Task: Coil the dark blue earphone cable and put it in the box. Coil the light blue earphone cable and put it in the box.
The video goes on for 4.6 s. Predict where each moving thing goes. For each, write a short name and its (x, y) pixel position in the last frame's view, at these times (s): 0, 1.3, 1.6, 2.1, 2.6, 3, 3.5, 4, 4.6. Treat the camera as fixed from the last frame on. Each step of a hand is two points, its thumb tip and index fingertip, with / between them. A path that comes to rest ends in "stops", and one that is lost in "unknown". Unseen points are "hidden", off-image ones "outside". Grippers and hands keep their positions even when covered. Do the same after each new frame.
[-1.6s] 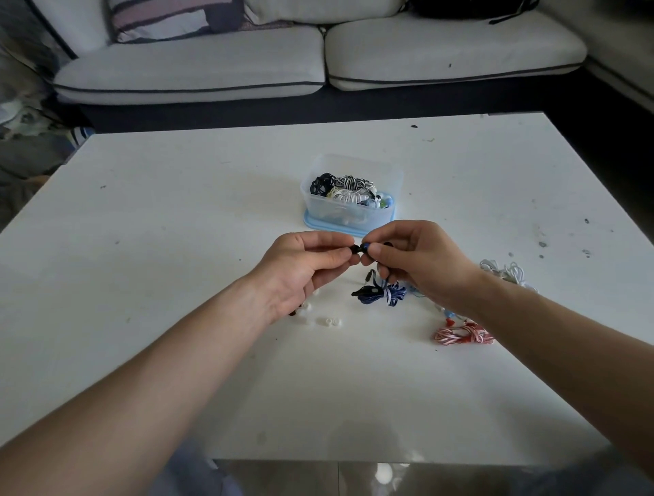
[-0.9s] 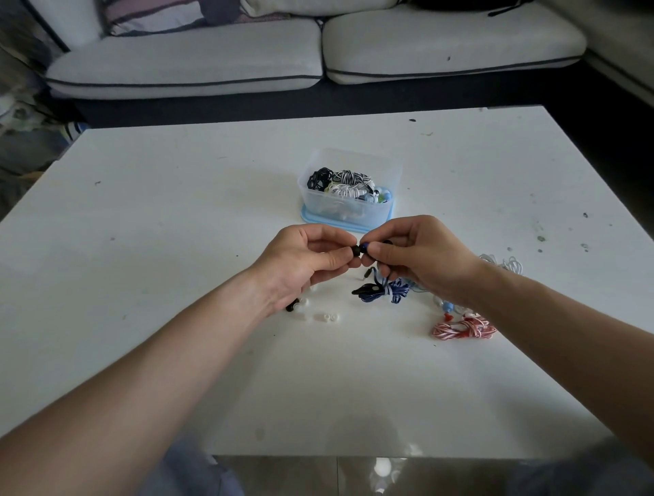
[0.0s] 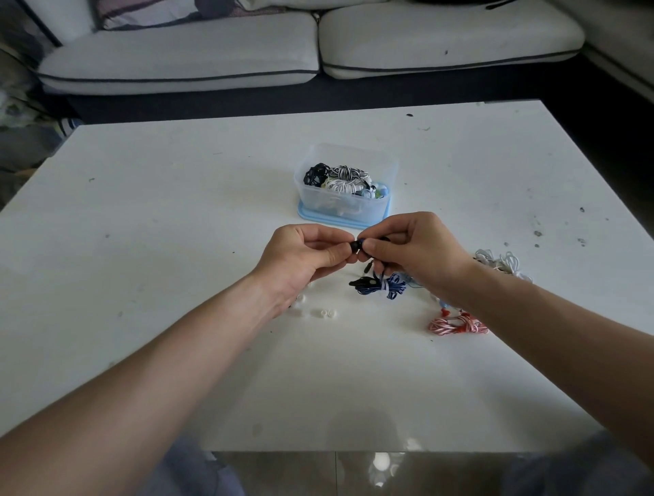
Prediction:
dark blue earphones: (381, 284) (390, 280) (383, 239) (370, 145) (371, 188) (372, 185) (371, 183) (375, 177) (375, 177)
light blue earphones: (412, 282) (412, 282) (412, 282) (412, 282) (412, 282) (412, 282) (412, 282) (412, 282) (398, 269)
black ear tip: (355, 246) (363, 218) (380, 182) (374, 106) hidden hidden hidden hidden hidden
left hand: (349, 252)/(350, 240) (384, 282)/(379, 264) (375, 240)/(370, 224) (353, 152)/(350, 138) (368, 172)/(364, 180) (363, 163)/(352, 163) (352, 168)/(367, 168) (347, 199)/(360, 199) (286, 268)/(304, 266)
right hand: (367, 246)/(360, 246) (376, 223)/(367, 223) (393, 188)/(386, 185) (384, 108)/(381, 109) (372, 164)/(376, 158) (409, 153)/(380, 152) (387, 173)/(376, 178) (388, 274)/(390, 251) (387, 248)/(383, 246)

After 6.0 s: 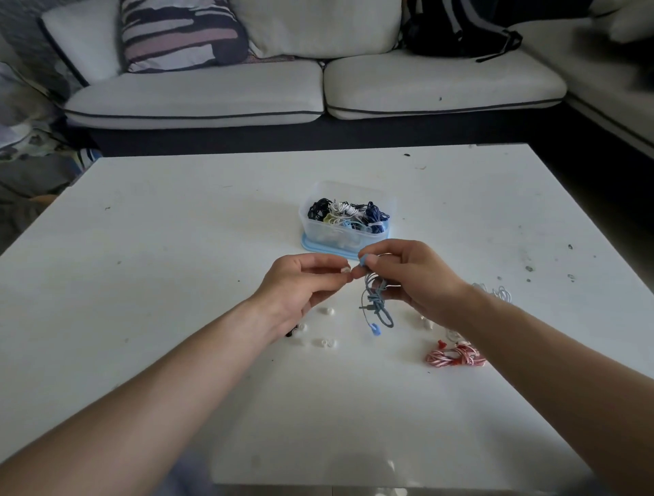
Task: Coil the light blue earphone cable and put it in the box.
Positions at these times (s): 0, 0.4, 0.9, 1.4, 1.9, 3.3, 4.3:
right hand: (364, 259)/(360, 260) (360, 262)/(357, 261) (358, 266)/(356, 266) (359, 270)/(356, 271) stops

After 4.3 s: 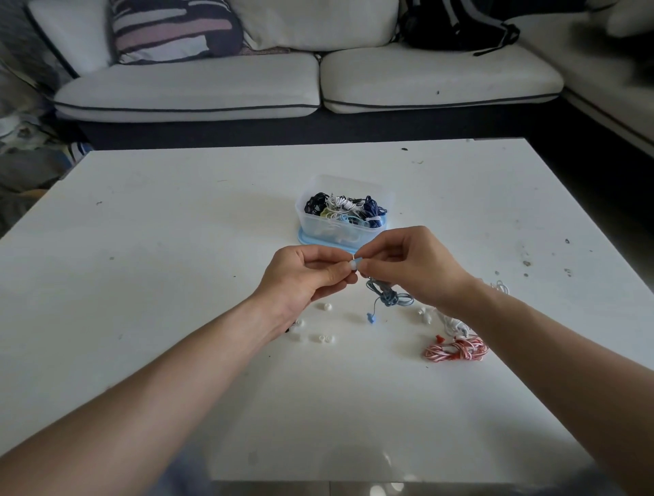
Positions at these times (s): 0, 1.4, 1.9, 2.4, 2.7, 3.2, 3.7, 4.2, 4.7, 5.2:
light blue earphones: (387, 294) (382, 294) (383, 295) (379, 278) (389, 261) (391, 296) (381, 308) (384, 305) (383, 307) (382, 291)
white ear tip: (353, 265) (357, 260) (355, 262) (366, 233) (385, 212) (378, 259) (373, 279) hidden hidden hidden
white ear tip: (326, 307) (326, 307) (326, 307) (326, 307) (326, 307) (326, 307) (326, 307) (326, 307) (336, 282) (346, 258)
left hand: (355, 268)/(352, 260) (356, 262)/(354, 257) (352, 263)/(350, 257) (363, 308)/(375, 281) (358, 310)/(372, 307) (336, 273)/(342, 267) (340, 269)/(341, 269) (324, 285)/(332, 283) (327, 296)/(333, 298) (343, 264)/(345, 253)
right hand: (357, 267)/(359, 262) (361, 266)/(356, 264) (360, 266)/(356, 263) (370, 237)/(362, 238) (389, 216)/(381, 219) (379, 263)/(376, 259) (360, 272)/(358, 280) (357, 275)/(358, 280) (355, 278)/(353, 283) (361, 256)/(357, 257)

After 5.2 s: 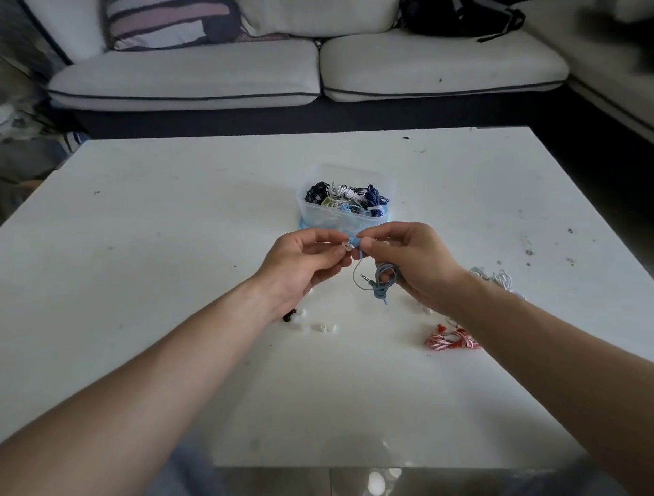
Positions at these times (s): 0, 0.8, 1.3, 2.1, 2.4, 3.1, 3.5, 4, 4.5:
light blue earphones: (384, 280) (391, 282) stops
white ear tip: (347, 246) (352, 251) (354, 255) (355, 257) (357, 260) (357, 257) (360, 256) (358, 251) (359, 256)
left hand: (345, 253)/(346, 241) (349, 255)/(349, 245) (350, 259)/(350, 248) (355, 261)/(353, 252) (356, 264)/(355, 255) (355, 262)/(354, 256) (359, 263)/(357, 254) (354, 252)/(352, 249) (359, 258)/(356, 253)
right hand: (363, 245)/(359, 246) (361, 253)/(358, 256) (362, 256)/(360, 257) stops

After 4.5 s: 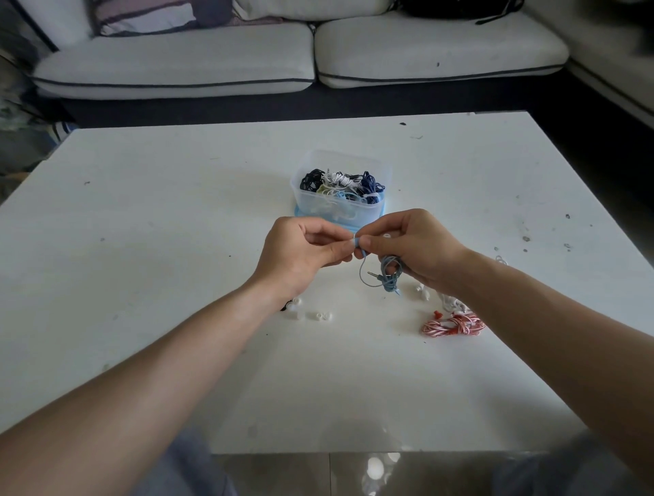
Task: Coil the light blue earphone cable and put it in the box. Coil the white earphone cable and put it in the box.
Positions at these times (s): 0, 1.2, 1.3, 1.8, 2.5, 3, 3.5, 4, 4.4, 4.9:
light blue earphones: (389, 273) (380, 268) (384, 264) (377, 234) (344, 190) stops
white earphones: (451, 304) (451, 304) (451, 304) (451, 304) (451, 304) (451, 304) (448, 298) (395, 262) (387, 275) (383, 276)
white ear tip: (355, 242) (351, 226) (364, 222) hidden hidden hidden hidden hidden hidden hidden
left hand: (355, 245)/(351, 239) (339, 223)/(352, 233) (342, 223)/(365, 246) (369, 240)/(362, 239) (327, 184)/(325, 183) (325, 191)/(331, 194) (407, 287)/(413, 280) (360, 273)/(361, 244) (352, 259)/(354, 247) (356, 268)/(348, 257)
right hand: (358, 243)/(358, 247) (359, 228)/(355, 233) (365, 224)/(360, 231) (382, 214)/(376, 218) (353, 174)/(349, 184) (366, 177)/(361, 191) (444, 296)/(450, 290) (387, 253)/(391, 251) (378, 259)/(357, 243) (357, 262)/(351, 257)

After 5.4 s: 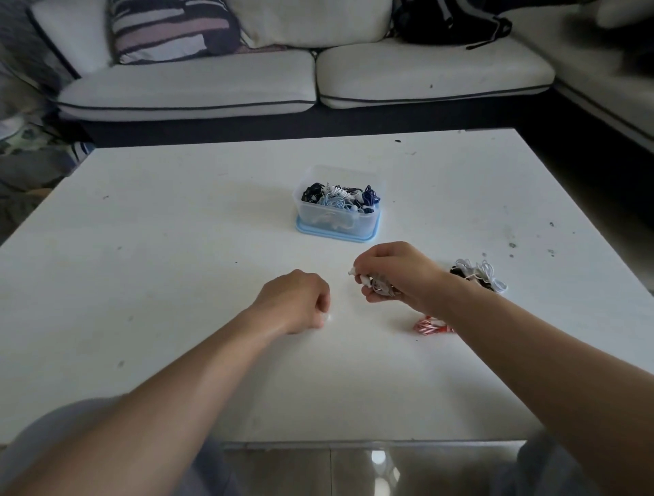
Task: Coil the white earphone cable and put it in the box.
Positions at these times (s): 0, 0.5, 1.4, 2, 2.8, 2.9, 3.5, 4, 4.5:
left hand: (324, 316)/(325, 311) (329, 277)/(332, 268) (330, 256)/(332, 241) (337, 256)/(334, 245) (338, 259)/(337, 247) (339, 260)/(338, 248) (340, 261)/(339, 248) (338, 255)/(339, 245) (369, 279)/(350, 267)
right hand: (354, 274)/(354, 275) (348, 254)/(348, 254) (348, 252)/(348, 251) (348, 256)/(348, 255) (349, 257)/(349, 256) (349, 259)/(349, 256) (350, 258)/(352, 256) (349, 253)/(351, 253) (352, 251)/(355, 252)

